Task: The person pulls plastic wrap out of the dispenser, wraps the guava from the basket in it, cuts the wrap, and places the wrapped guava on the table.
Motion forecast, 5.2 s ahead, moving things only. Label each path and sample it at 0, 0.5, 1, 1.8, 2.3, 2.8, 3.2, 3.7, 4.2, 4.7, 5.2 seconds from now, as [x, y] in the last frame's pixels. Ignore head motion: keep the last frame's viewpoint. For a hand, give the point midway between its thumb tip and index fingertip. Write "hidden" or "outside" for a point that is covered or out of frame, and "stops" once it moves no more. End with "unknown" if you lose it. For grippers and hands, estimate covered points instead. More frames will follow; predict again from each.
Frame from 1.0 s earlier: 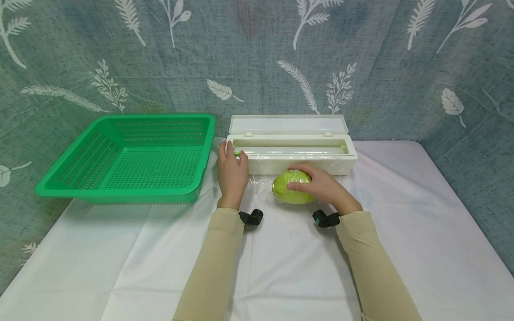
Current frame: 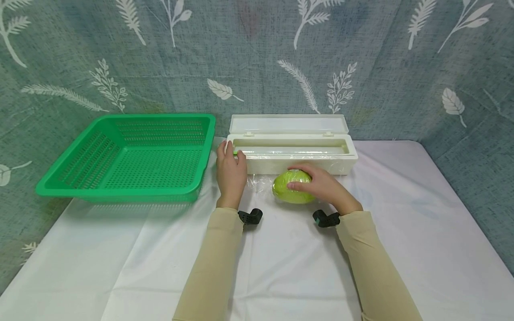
left hand: [226, 146] [225, 146] [223, 147] [221, 148] [233, 156] [236, 175] [250, 170] [251, 173] [257, 174] [261, 164] [270, 167]

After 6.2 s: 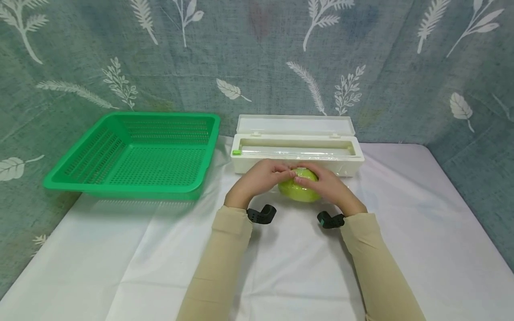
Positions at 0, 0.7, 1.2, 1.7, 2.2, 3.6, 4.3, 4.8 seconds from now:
left hand: [283, 178] [283, 180] [284, 181] [284, 183] [283, 182] [280, 187] [279, 191] [275, 184]

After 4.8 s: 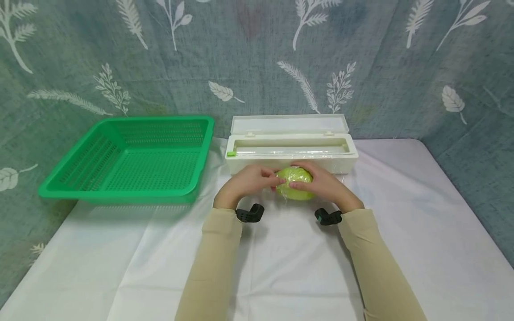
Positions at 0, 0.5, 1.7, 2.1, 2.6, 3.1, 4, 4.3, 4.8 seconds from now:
left hand: [269, 184] [265, 182] [262, 191] [267, 193] [265, 195] [267, 196] [265, 179] [265, 184] [266, 183]

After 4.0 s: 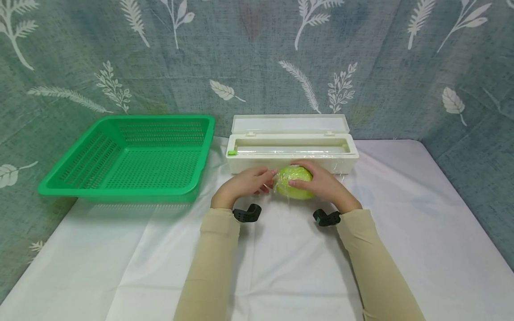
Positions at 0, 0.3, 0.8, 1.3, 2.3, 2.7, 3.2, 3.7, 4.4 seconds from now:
left hand: [266, 178] [266, 183] [267, 183] [266, 183] [266, 186] [265, 188] [267, 183] [269, 181] [283, 171]

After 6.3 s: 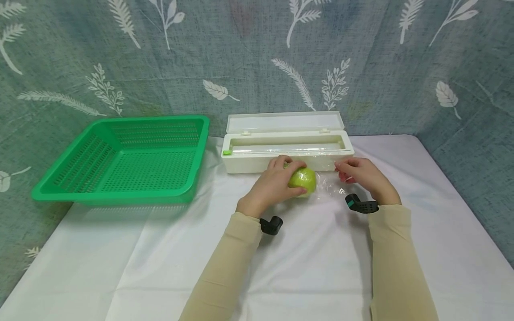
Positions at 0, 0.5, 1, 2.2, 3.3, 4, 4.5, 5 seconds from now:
clear plastic wrap sheet: [319, 182] [318, 182] [317, 182] [307, 179] [294, 177] [295, 178] [298, 177] [300, 178]
left hand: [296, 178] [295, 179] [295, 178] [297, 179] [290, 166] [294, 173] stops
right hand: [325, 166] [322, 169] [317, 181] [301, 169] [285, 167] [282, 173] [291, 172] [303, 181]

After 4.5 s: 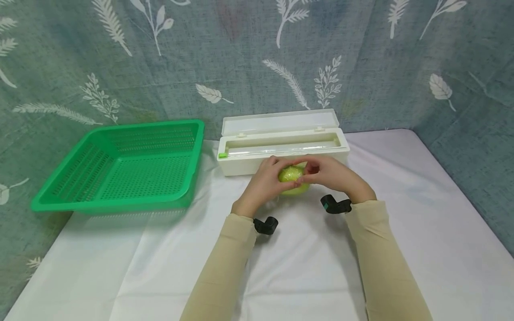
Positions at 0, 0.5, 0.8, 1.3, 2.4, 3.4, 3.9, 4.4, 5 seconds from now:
clear plastic wrap sheet: [293, 177] [295, 178] [295, 177] [297, 179] [301, 179] [303, 184] stops
left hand: [289, 173] [289, 171] [290, 172] [293, 174] [296, 177] [298, 185] stops
right hand: [286, 173] [298, 181] [298, 177] [297, 171] [295, 161] [287, 161] stops

